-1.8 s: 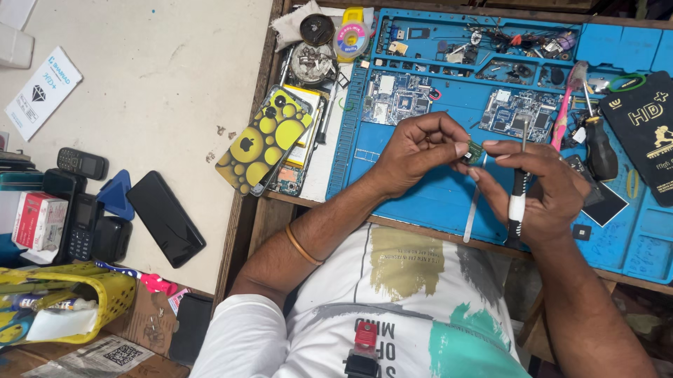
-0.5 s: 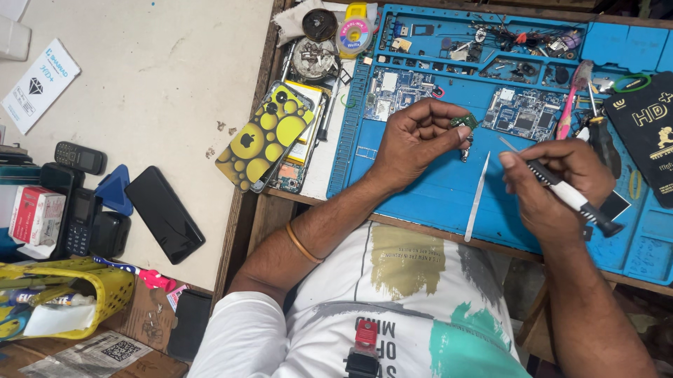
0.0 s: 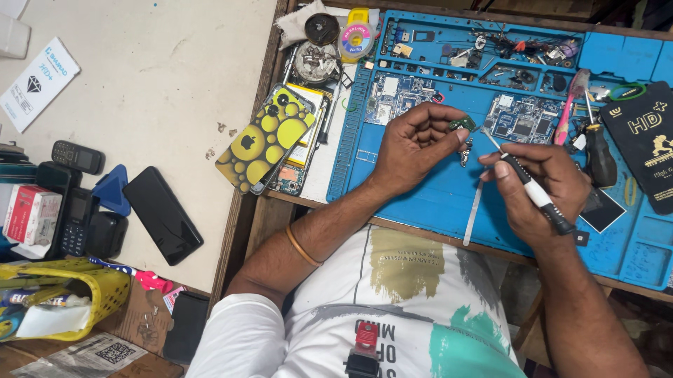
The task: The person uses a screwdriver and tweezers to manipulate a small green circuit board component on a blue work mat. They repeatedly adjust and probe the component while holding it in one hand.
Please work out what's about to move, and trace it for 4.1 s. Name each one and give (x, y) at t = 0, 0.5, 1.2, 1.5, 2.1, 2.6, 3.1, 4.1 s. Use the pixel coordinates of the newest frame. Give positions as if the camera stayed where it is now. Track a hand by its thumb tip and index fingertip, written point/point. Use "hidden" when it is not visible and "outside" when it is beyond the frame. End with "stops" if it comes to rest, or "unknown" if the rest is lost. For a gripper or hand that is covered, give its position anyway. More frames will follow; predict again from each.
small green circuit board: (463, 125) (464, 125) (465, 119) (465, 117) (467, 123) (463, 125) (461, 120) (455, 113)
black and white screwdriver: (529, 185) (534, 180) (530, 177) (514, 179) (504, 188) (510, 185) (487, 187) (516, 177)
left hand: (460, 137)/(461, 119) (459, 138)/(468, 114) (461, 131)/(470, 114) (461, 125)/(469, 113) (457, 126)/(466, 117) (465, 134)/(473, 116) (462, 128)/(471, 111) (454, 123)/(458, 89)
right hand: (499, 160)/(506, 149) (497, 159)/(506, 146) (497, 159)/(505, 143) (484, 165)/(492, 144) (479, 167)/(498, 162) (481, 167)/(494, 158) (470, 172)/(474, 155) (497, 165)/(506, 146)

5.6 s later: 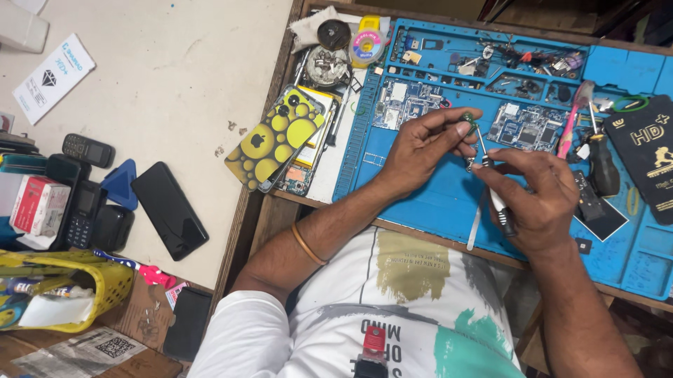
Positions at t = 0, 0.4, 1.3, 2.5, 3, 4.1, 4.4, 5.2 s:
small green circuit board: (468, 120) (473, 126) (473, 136) (469, 129) (466, 126) (475, 139) (477, 140) (482, 142)
black and white screwdriver: (493, 189) (531, 184) (505, 191) (514, 203) (521, 196) (505, 197) (498, 199) (536, 173)
left hand: (461, 129)/(475, 113) (465, 137)/(474, 117) (471, 146)/(477, 127) (461, 139)/(463, 127) (456, 137)/(459, 126) (468, 149)/(471, 143) (470, 152)/(472, 142) (468, 145)/(473, 139)
right hand: (488, 185)/(482, 173) (505, 163)/(519, 152) (492, 172)/(498, 166) (492, 176)/(502, 173) (502, 174)/(509, 168) (489, 176)/(492, 170) (483, 180)/(490, 172) (507, 162)/(529, 141)

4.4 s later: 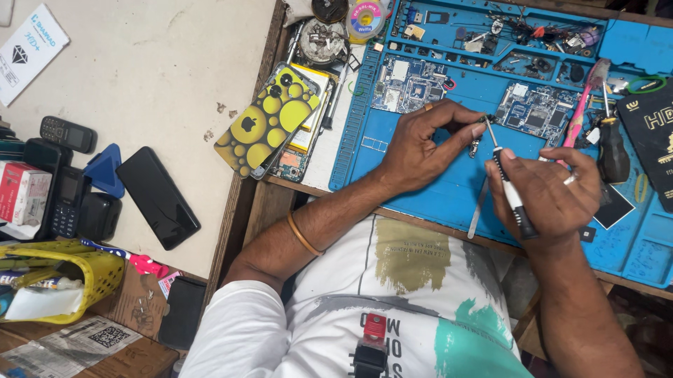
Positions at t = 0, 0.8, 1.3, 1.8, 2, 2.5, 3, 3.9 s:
small green circuit board: (487, 120) (492, 122) (501, 137) (507, 137) (509, 136) (511, 136) (510, 135) (509, 141)
black and white screwdriver: (508, 185) (550, 156) (545, 152) (560, 155) (563, 155) (563, 157) (562, 158) (551, 159)
left hand: (479, 134)/(481, 123) (476, 125)/(482, 118) (485, 137)/(496, 125) (484, 136)/(503, 120) (485, 140)/(504, 117) (485, 145)/(506, 116) (484, 143)/(504, 115) (487, 141)/(512, 138)
right hand: (492, 164)/(501, 156) (518, 144)/(544, 121) (503, 153)/(535, 124) (506, 149)/(548, 118) (510, 151)/(552, 119) (509, 149)/(552, 119) (509, 150)/(552, 120) (501, 150)/(542, 123)

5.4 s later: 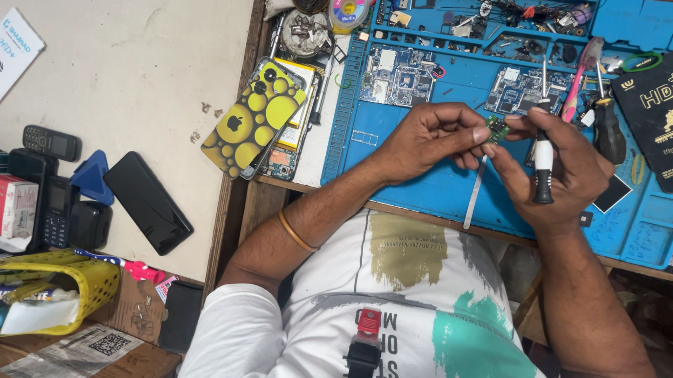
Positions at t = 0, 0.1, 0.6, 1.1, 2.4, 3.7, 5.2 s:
black and white screwdriver: (544, 148) (542, 148) (548, 135) (542, 133) stops
left hand: (478, 133)/(488, 138) (478, 136)/(486, 138) (483, 143)/(491, 142) (483, 144)/(484, 147) (478, 132)/(479, 143) (479, 130)/(478, 140) (486, 148)/(479, 152)
right hand: (492, 143)/(535, 108) (490, 142)/(531, 109) (508, 133)/(528, 106) (509, 139)/(523, 108) (506, 139)/(515, 107) (504, 142)/(518, 107) (508, 139)/(514, 117)

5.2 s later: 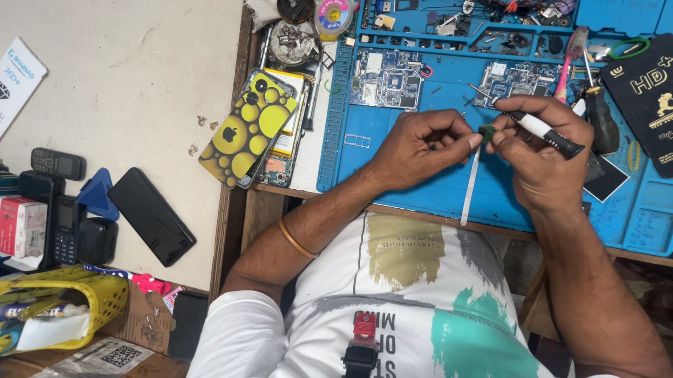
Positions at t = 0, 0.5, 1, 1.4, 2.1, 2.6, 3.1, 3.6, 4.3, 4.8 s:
small green circuit board: (486, 133) (484, 129) (484, 130) (481, 127) (474, 127) (459, 104) (456, 105) stops
black and white screwdriver: (531, 123) (533, 123) (533, 123) (533, 124) (526, 125) (552, 141) (529, 154) (535, 156) (535, 154) (515, 164)
left hand: (475, 144)/(469, 148) (470, 135)/(472, 140) (473, 142)/(472, 144) (469, 136)/(472, 142) (470, 142)/(478, 117) (452, 111)/(464, 88) (451, 113)/(461, 92) (448, 110)/(459, 91) (450, 114)/(460, 94) (448, 118)/(456, 96)
right hand: (496, 133)/(501, 111) (496, 133)/(504, 110) (496, 130)/(505, 108) (495, 129)/(502, 110) (489, 126)/(500, 106) (556, 132)/(522, 122) (515, 136)/(502, 125) (522, 139)/(505, 126) (521, 138)/(504, 125) (497, 144)/(487, 129)

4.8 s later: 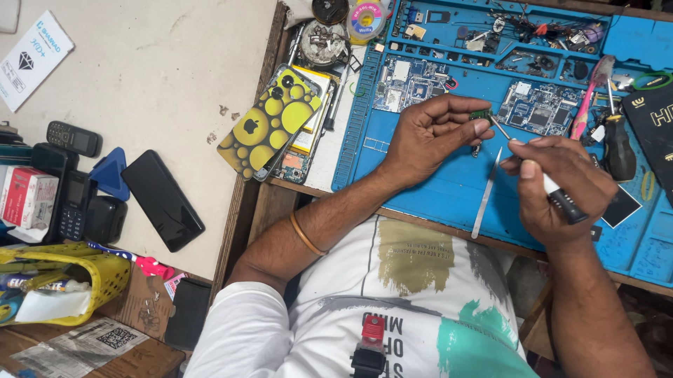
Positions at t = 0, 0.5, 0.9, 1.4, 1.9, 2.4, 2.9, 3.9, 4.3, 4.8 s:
black and white screwdriver: (543, 176) (581, 151) (542, 175) (540, 176) (520, 180) (562, 166) (547, 174) (547, 172) (549, 172) (561, 161)
right hand: (527, 155)/(517, 140) (570, 135)/(539, 133) (526, 153)/(519, 138) (526, 158)/(519, 144) (506, 155)/(498, 146) (547, 149)/(536, 131) (532, 154)/(525, 138) (530, 152)/(522, 140) (529, 152)/(521, 140) (549, 150)/(535, 136)

